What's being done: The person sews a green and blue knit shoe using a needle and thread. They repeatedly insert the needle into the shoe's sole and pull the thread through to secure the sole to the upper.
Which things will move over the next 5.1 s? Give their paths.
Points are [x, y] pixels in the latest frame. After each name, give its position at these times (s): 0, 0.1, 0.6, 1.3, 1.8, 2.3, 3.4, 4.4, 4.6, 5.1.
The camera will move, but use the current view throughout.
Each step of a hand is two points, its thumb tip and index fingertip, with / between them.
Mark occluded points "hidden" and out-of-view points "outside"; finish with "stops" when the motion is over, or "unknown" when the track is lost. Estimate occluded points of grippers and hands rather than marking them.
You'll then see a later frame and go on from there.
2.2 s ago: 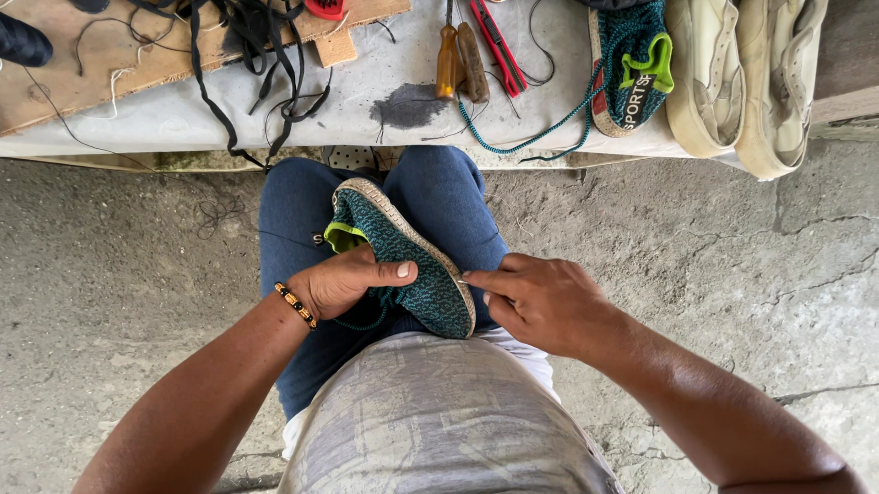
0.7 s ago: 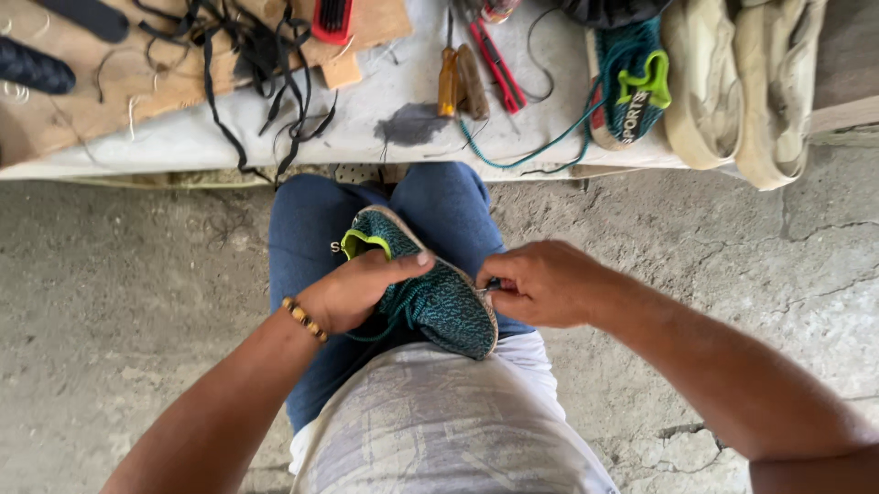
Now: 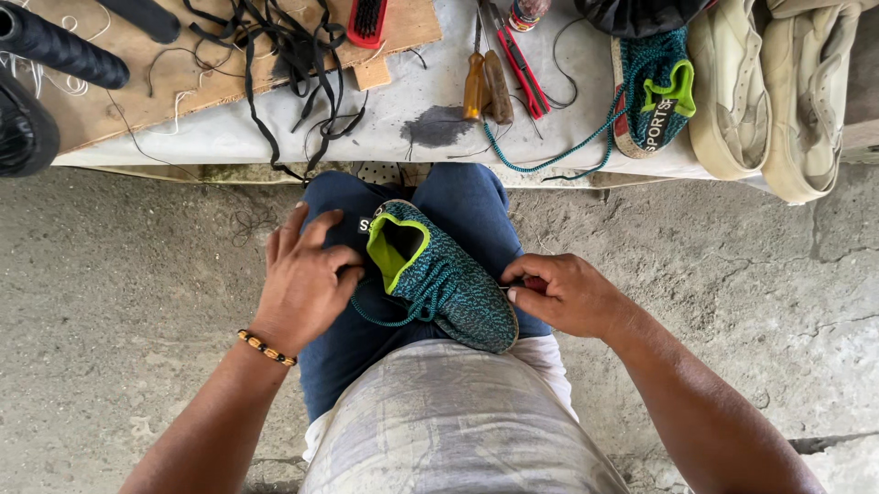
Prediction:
red-handled sewing awl: [527, 284] [526, 284] [522, 286] [510, 292] [512, 278] [518, 276] [523, 279] [519, 282] stops
thin black sewing thread: hidden hidden [406, 250] hidden hidden [335, 241] [333, 233] hidden hidden hidden
left hand: [358, 276]/[355, 259] [339, 265]/[340, 260] [403, 262]/[411, 263] [406, 292]/[411, 299] [398, 275]/[405, 275] [307, 241]/[316, 243] [309, 238]/[314, 234] [413, 291]/[434, 286] [415, 292]/[432, 289] [382, 298]/[392, 297]

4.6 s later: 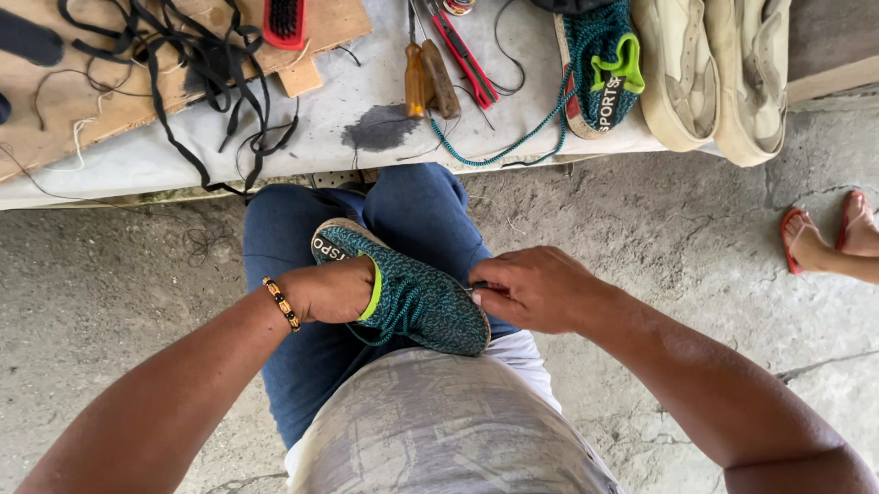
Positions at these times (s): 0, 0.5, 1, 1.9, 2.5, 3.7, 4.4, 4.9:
red-handled sewing awl: [486, 285] [486, 288] [488, 283] [545, 276] [495, 289] [662, 258] [528, 313] [478, 301]
thin black sewing thread: hidden hidden hidden [498, 282] [464, 283] [547, 247] [505, 272] [487, 283]
left hand: [379, 302]/[397, 296] [348, 311]/[359, 308] [359, 315]/[364, 315] [375, 290]/[367, 299] [263, 259]/[249, 262] [293, 281]/[289, 287] [355, 287]/[369, 273] [356, 290]/[318, 302]
right hand: [477, 294]/[486, 291] [478, 296]/[485, 291] [475, 295]/[489, 289] [530, 286]/[515, 286] [484, 299]/[478, 285] [665, 248]/[652, 167] [513, 294]/[505, 301] [449, 308]/[475, 306]

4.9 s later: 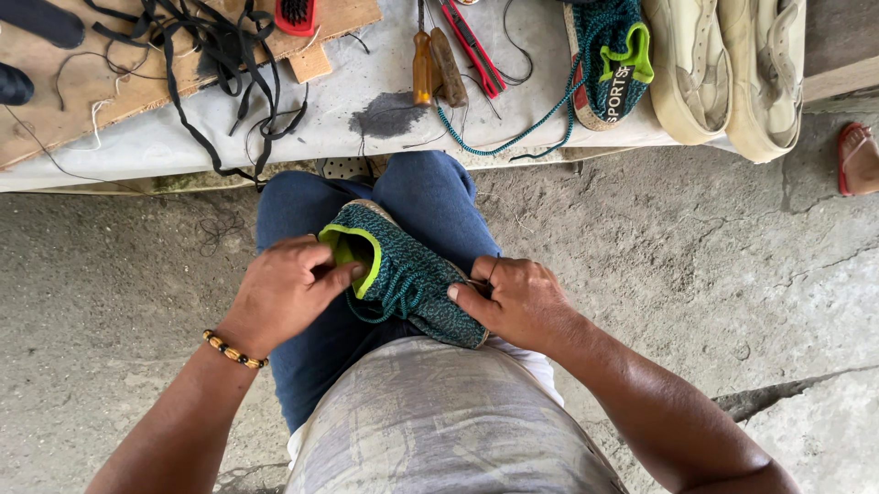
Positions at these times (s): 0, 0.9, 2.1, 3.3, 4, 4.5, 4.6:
teal knit shoe with lime lining: [407, 274] [407, 270] [405, 274] [388, 275] [401, 275] stops
red-handled sewing awl: [482, 285] [602, 261] [497, 300] [457, 303] [476, 283] [495, 276] [496, 275]
thin black sewing thread: [492, 270] [532, 257] [272, 253] [272, 253] hidden hidden hidden
left hand: [361, 272]/[324, 283] [407, 259]/[368, 284] [403, 280]/[408, 290] [423, 293]/[396, 309] [429, 278]/[368, 303] [307, 276]/[289, 264] [281, 265]/[265, 256]
right hand: [453, 292]/[479, 291] [593, 220]/[584, 198] [491, 308]/[468, 287] [468, 309]/[469, 308] [469, 295]/[468, 287] [482, 289]/[477, 280] [482, 289]/[477, 280]

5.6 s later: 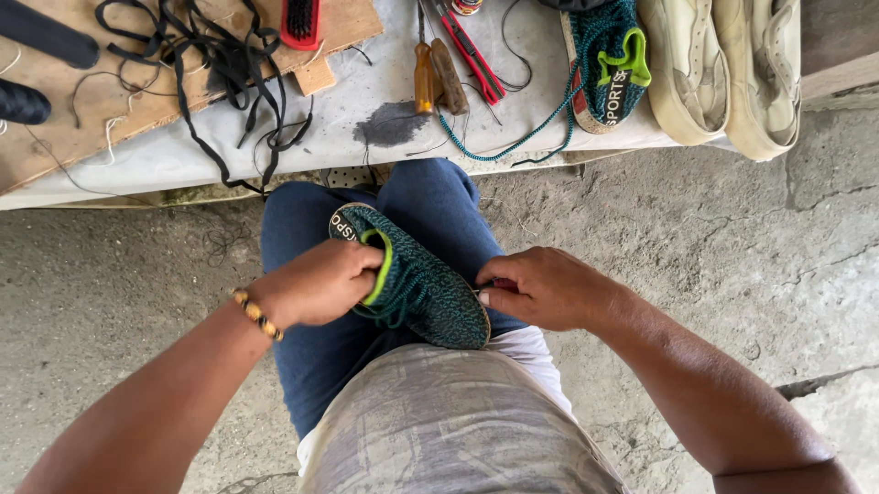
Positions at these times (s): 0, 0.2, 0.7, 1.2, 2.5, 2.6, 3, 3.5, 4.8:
red-handled sewing awl: [494, 285] [492, 289] [486, 292] [477, 291] [562, 301] [570, 300] [503, 281] [511, 285] [517, 294]
thin black sewing thread: hidden hidden hidden hidden [499, 297] [509, 293] [472, 283] [481, 291] [485, 297]
left hand: [369, 278]/[380, 286] [407, 293]/[412, 310] [387, 317]/[373, 325] [364, 343]/[361, 347] [401, 291]/[403, 287] [381, 295]/[386, 289] [239, 260]/[237, 250] [312, 275]/[311, 267] [283, 261]/[282, 261]
right hand: [479, 293]/[478, 285] [486, 300]/[482, 293] [481, 295]/[484, 292] [478, 295]/[480, 291] [553, 307]/[530, 316] [573, 299]/[545, 311] [498, 288]/[486, 274] [504, 290]/[495, 279] [514, 303]/[500, 293]

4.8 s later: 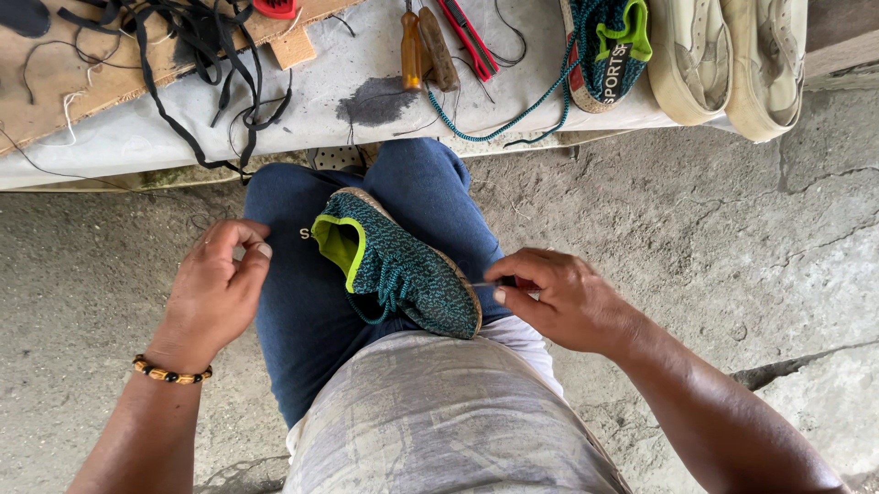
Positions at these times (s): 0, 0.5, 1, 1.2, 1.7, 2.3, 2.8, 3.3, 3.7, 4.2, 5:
teal knit shoe with lime lining: [397, 265] [397, 265] [400, 265] [394, 264] [392, 265] [406, 264] [380, 270] [393, 268] [392, 269] [390, 272] [370, 273]
red-handled sewing awl: [505, 281] [539, 278] [515, 274] [489, 287] [478, 290] [533, 300] [484, 309] [502, 300] [491, 294] [478, 290] [486, 279]
thin black sewing thread: [474, 284] [491, 262] [502, 262] [509, 259] [526, 253] [547, 245] [409, 251] [262, 257] stops
left hand: [263, 247]/[261, 247] [295, 260]/[306, 267] [356, 266]/[348, 265] [346, 268]/[319, 264] [307, 250]/[275, 280] [376, 240]/[369, 269] [380, 269]/[390, 279] [393, 263]/[415, 258] [392, 267]/[411, 254] [404, 280]/[420, 279] [430, 297]/[424, 311]
right hand: [502, 290]/[489, 280] [533, 270]/[523, 273] [485, 287]/[477, 265] [449, 298]/[485, 289] [452, 292]/[481, 293] [490, 310]/[502, 277] [460, 323]/[461, 291] [497, 306]/[474, 283] [491, 299]/[464, 280] [490, 296]/[472, 288] [461, 309]/[466, 304]

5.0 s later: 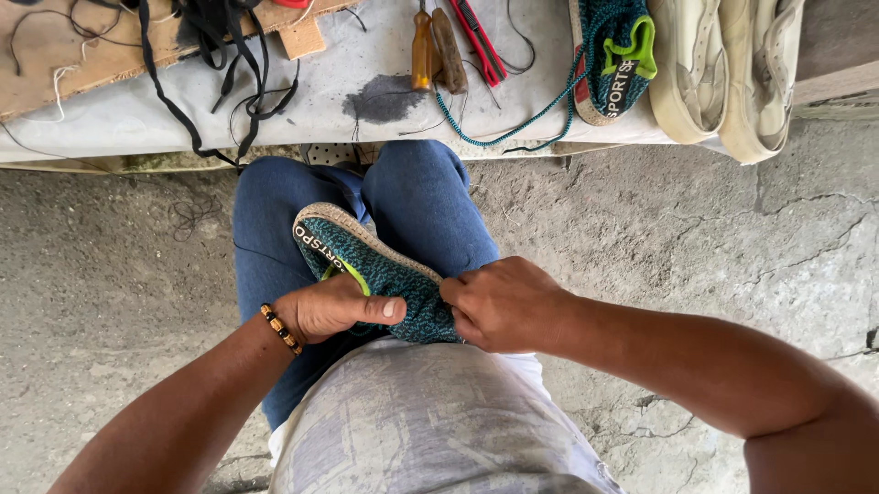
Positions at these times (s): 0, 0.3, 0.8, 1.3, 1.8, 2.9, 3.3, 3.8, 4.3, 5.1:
teal knit shoe with lime lining: [378, 274] [405, 275] [400, 273] [409, 274] [408, 275] [410, 272] [405, 269] [413, 278] [404, 276] [403, 269]
thin black sewing thread: [264, 251] [264, 251] hidden hidden hidden hidden hidden hidden hidden [304, 277]
left hand: [437, 302]/[428, 315] [400, 251]/[401, 277] [252, 284]/[260, 279] [355, 261]/[367, 264] [373, 270]/[387, 270] [370, 252]/[383, 260] [334, 249]/[359, 248] [387, 268]/[399, 280] [366, 299]/[349, 296] [232, 293]/[255, 286]
right hand: [463, 315]/[467, 310] [489, 291]/[481, 285] [493, 292]/[480, 278] [488, 292]/[480, 284] [487, 296]/[502, 292] [487, 290]/[481, 282] [483, 287]/[477, 278] [485, 295]/[491, 288] [482, 295]/[494, 288] [488, 293]/[482, 280]

